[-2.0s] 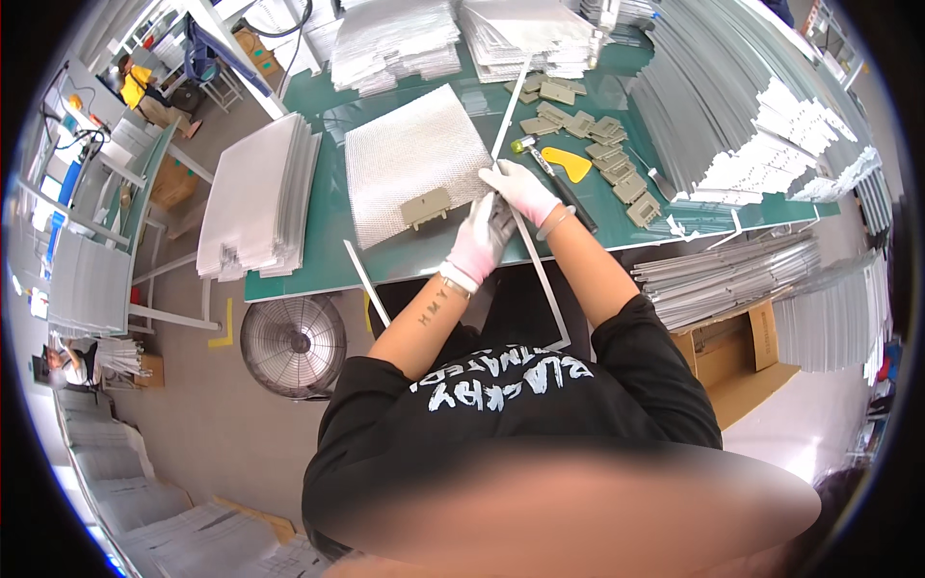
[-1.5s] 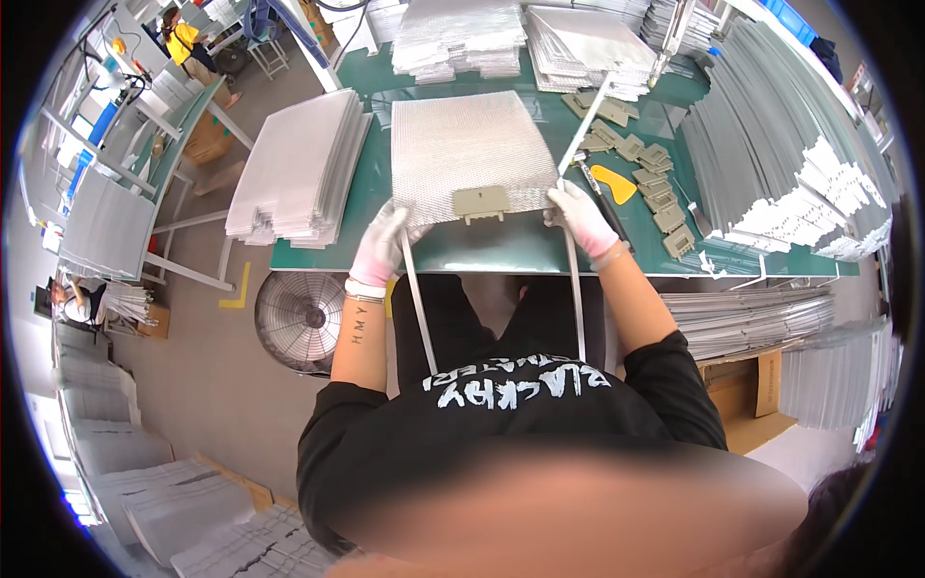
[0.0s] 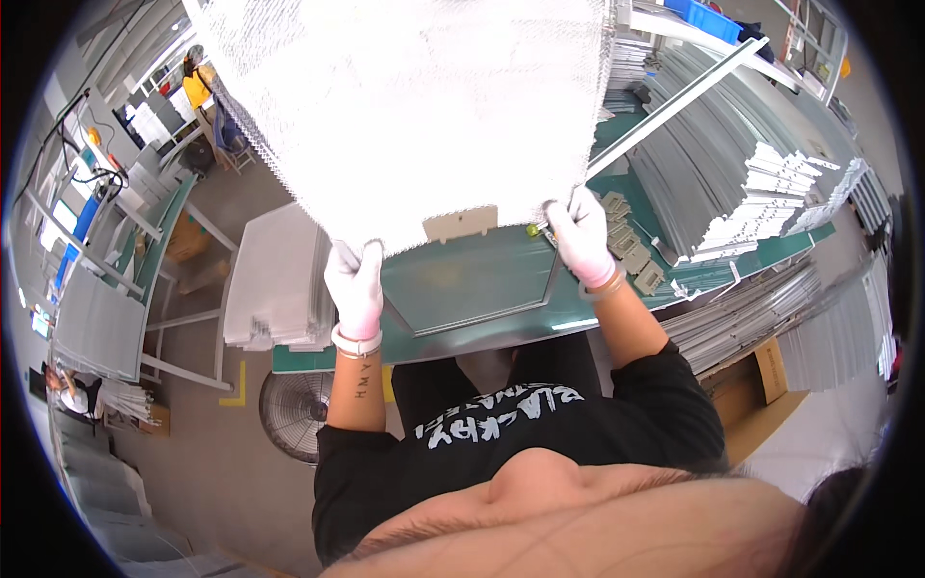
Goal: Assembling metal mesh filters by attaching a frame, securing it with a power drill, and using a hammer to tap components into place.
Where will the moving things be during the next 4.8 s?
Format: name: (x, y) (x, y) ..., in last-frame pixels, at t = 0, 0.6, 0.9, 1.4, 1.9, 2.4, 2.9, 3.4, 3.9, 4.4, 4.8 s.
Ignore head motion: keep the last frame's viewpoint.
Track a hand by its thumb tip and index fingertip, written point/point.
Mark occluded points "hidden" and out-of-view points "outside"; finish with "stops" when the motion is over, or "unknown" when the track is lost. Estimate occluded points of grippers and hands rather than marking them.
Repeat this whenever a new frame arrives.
metal mesh filter panel with beige latch: (426, 101) (455, 181) (458, 222) (470, 272) (483, 324) (481, 279) (506, 385) (478, 265) (483, 290) (455, 259) (451, 262)
aluminum filter frame: (470, 260) (467, 256) (466, 259) (474, 285) (484, 326) (482, 284) (508, 396) (479, 272) (485, 300) (455, 258) (449, 258)
left hand: (375, 245)/(365, 229) (367, 244)/(358, 224) (383, 279)/(370, 261) (424, 327)/(418, 303) (422, 362)/(433, 315) (374, 321)/(384, 303) (470, 368)/(485, 335) (378, 317)/(380, 304) (385, 325)/(379, 330) (356, 258)/(354, 245) (369, 264)/(358, 254)
right hand: (548, 205)/(549, 207) (560, 197)/(567, 188) (557, 229)/(554, 215) (535, 295)/(530, 272) (552, 312)/(536, 285) (590, 238)/(584, 240) (623, 389)/(621, 379) (576, 234)/(570, 227) (593, 275)/(599, 262) (561, 200)/(540, 159) (528, 194)/(493, 178)

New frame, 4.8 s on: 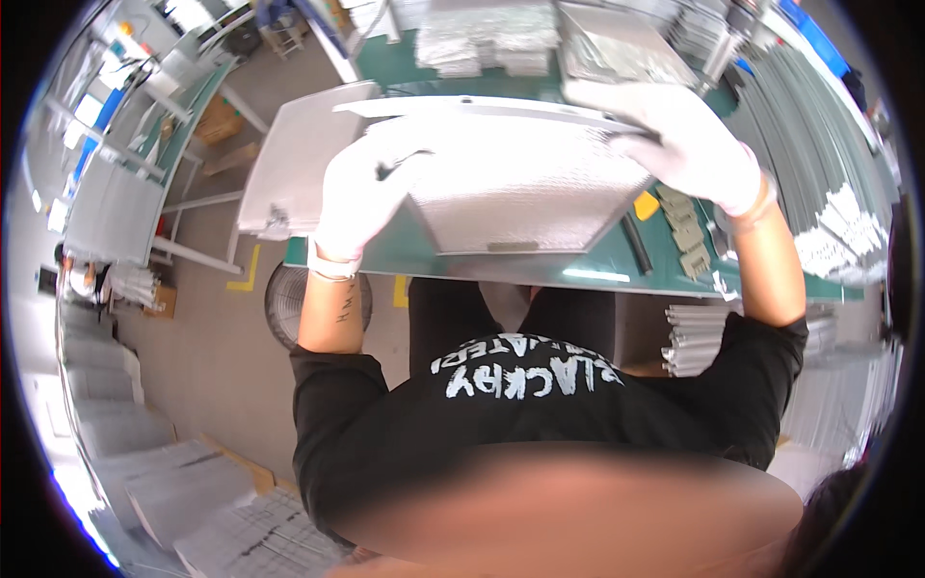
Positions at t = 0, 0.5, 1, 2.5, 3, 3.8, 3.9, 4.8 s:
metal mesh filter panel with beige latch: (513, 181) (508, 176) (509, 175) (504, 180) (504, 181) (517, 340) (516, 341) (524, 283)
aluminum filter frame: (513, 176) (507, 171) (508, 171) (504, 177) (504, 181) (517, 340) (516, 341) (524, 283)
left hand: (415, 163)/(404, 149) (420, 260)/(401, 248) (421, 246)/(399, 233) (399, 122)/(372, 102) (402, 125)/(387, 105) (450, 317)/(471, 291) (455, 297)/(475, 272) (422, 322)/(432, 291)
right hand: (623, 132)/(588, 101) (633, 138)/(586, 108) (633, 138)/(585, 105) (574, 137)/(522, 106) (593, 140)/(558, 97) (623, 355)/(606, 343) (623, 359)/(604, 349) (618, 291)/(613, 258)

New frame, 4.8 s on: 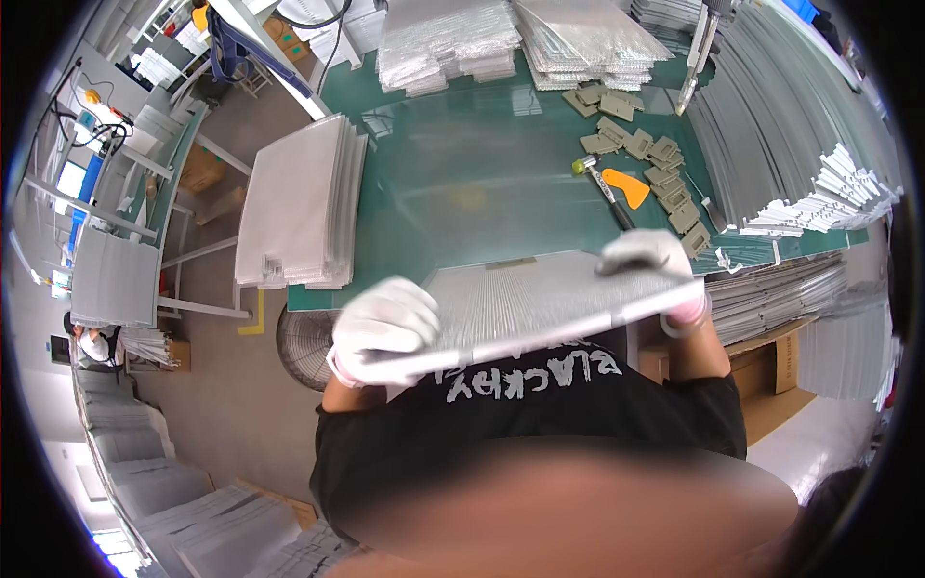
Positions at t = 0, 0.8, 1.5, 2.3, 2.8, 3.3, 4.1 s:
metal mesh filter panel with beige latch: (520, 306) (504, 200) (463, 176) (461, 152) (457, 152) stops
aluminum filter frame: (520, 306) (504, 200) (463, 176) (461, 152) (457, 152) stops
hammer with yellow tip and black handle: (606, 192) (609, 195) (612, 197) (679, 159) (686, 183) (816, 122) (651, 180)
left hand: (426, 362)/(430, 333) (381, 191)/(346, 161) (570, 173)/(598, 150) (567, 137)/(563, 109) (562, 145)/(557, 114) (580, 145)/(569, 98) (572, 142)/(567, 101)
right hand: (619, 294)/(608, 261) (598, 177)/(595, 147) (628, 230)/(632, 208) (693, 233)/(702, 182) (645, 242)/(665, 200) (783, 186)/(808, 126) (662, 241)/(675, 195)

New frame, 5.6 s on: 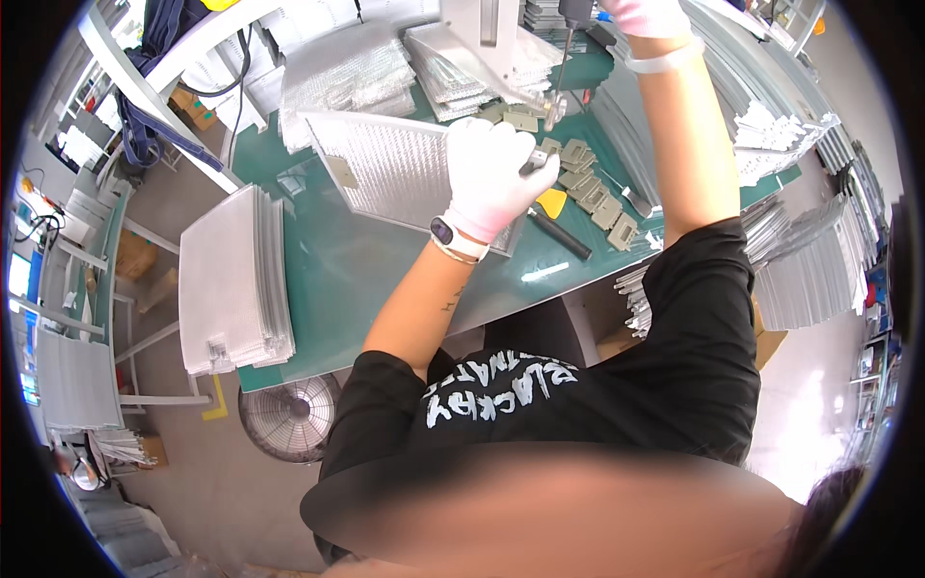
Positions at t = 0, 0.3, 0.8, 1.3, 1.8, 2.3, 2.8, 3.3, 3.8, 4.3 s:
metal mesh filter panel with beige latch: (412, 176) (418, 170) (417, 164) (417, 175) (407, 169) (397, 163) (441, 262) (452, 288) (480, 279) (543, 334)
aluminum filter frame: (412, 176) (418, 170) (417, 164) (417, 175) (407, 169) (397, 163) (441, 262) (452, 288) (480, 279) (543, 328)
orange power drill with gray screw feeder: (575, 7) (572, 19) (562, 18) (515, 26) (529, 34) (552, 42) (598, 30) (566, 45) (593, 49) (603, 147)
left hand: (545, 159)/(524, 160) (548, 152)/(530, 154) (550, 159)/(536, 153) (544, 164)/(534, 158) (545, 175)/(529, 159) (542, 174)/(533, 157) (454, 365)/(442, 365) (412, 251)/(375, 225) (461, 209)/(447, 207) (533, 320)/(527, 301)
right hand: outside outside outside outside outside outside outside outside outside (622, 72)/(602, 93)

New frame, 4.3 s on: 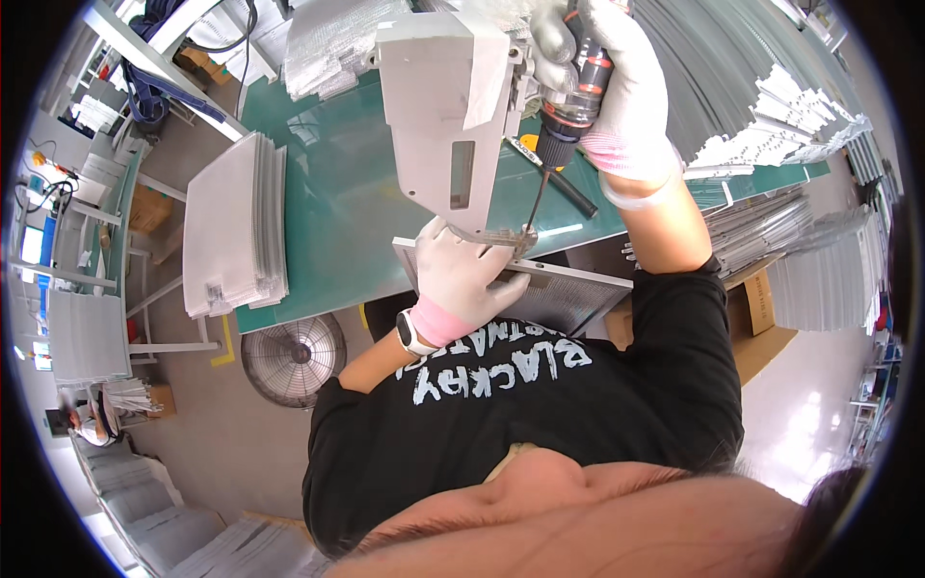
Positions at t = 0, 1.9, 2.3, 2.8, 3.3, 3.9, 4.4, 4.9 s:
metal mesh filter panel with beige latch: (528, 289) (532, 303) (530, 302) (489, 266) (432, 241) (447, 241) stops
aluminum filter frame: (528, 282) (532, 296) (530, 295) (489, 266) (432, 241) (447, 241) stops
hammer with yellow tip and black handle: (552, 176) (552, 176) (552, 176) (552, 176) (552, 176) (507, 144) (419, 168) (426, 156)
orange power drill with gray screw feeder: (581, 79) (608, 125) (601, 125) outside hidden hidden outside outside
left hand: (519, 273)/(512, 251) (526, 297)/(536, 270) (523, 295)/(530, 264) (472, 216)/(459, 211) (361, 238)/(346, 215) (419, 347)/(430, 353) (420, 347)/(432, 350) (410, 338)/(411, 323)
right hand: outside/(580, 21) (606, 127)/(565, 75) (600, 133)/(557, 86) outside (631, 101)/(638, 75) (525, 176)/(518, 146) (453, 199)/(432, 172) (454, 185)/(436, 161)

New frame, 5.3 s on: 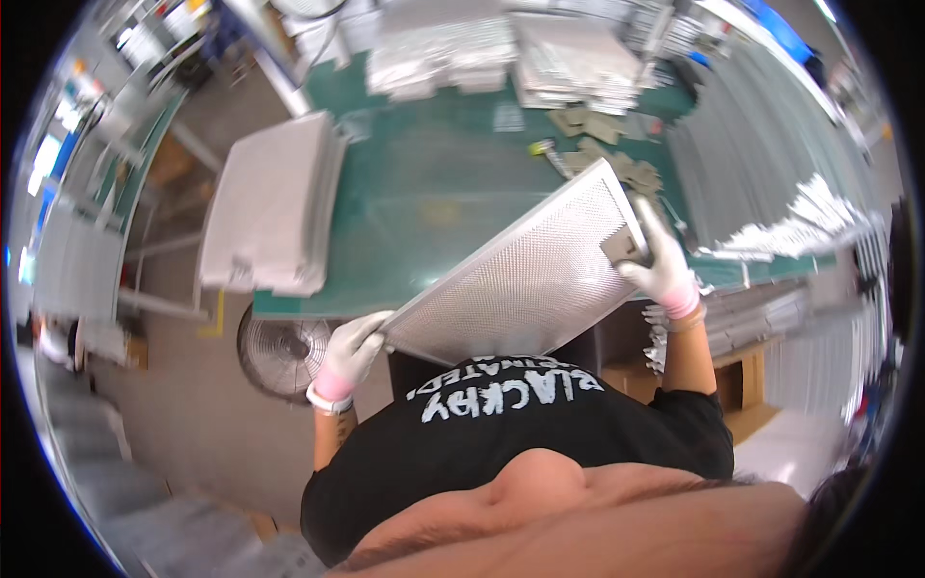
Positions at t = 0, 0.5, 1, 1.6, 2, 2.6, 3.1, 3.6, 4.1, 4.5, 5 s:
metal mesh filter panel with beige latch: (520, 282) (886, 179) hidden hidden hidden hidden hidden hidden hidden hidden hidden
aluminum filter frame: (520, 282) (886, 179) hidden hidden hidden hidden hidden hidden hidden hidden hidden
notched silver mesh sheet: (263, 199) (266, 190) (267, 191) (455, 201) (455, 207) (458, 187) stops
thin see-through mesh sheet: hidden hidden hidden (439, 34) (439, 34) (429, 34) (463, 16) (427, 175) (450, 190) (447, 202) (446, 190)
left hand: (379, 332)/(387, 309) (302, 241)/(266, 221) (256, 231)/(227, 227) (468, 311)/(438, 273) (424, 275)/(396, 239) (423, 279)/(397, 244) (421, 274)/(398, 240) (371, 249)/(371, 222) (398, 254)/(363, 216) (395, 265)/(360, 223) (388, 253)/(353, 210)
right hand: (627, 257)/(643, 198) (882, 236)/(881, 224) (865, 210)/(877, 212) (552, 249)/(553, 222) (501, 121)/(501, 94) (477, 14)/outside outside (537, 223)/(530, 196) (529, 258)/(536, 205) (518, 271)/(536, 218) (512, 255)/(528, 201)

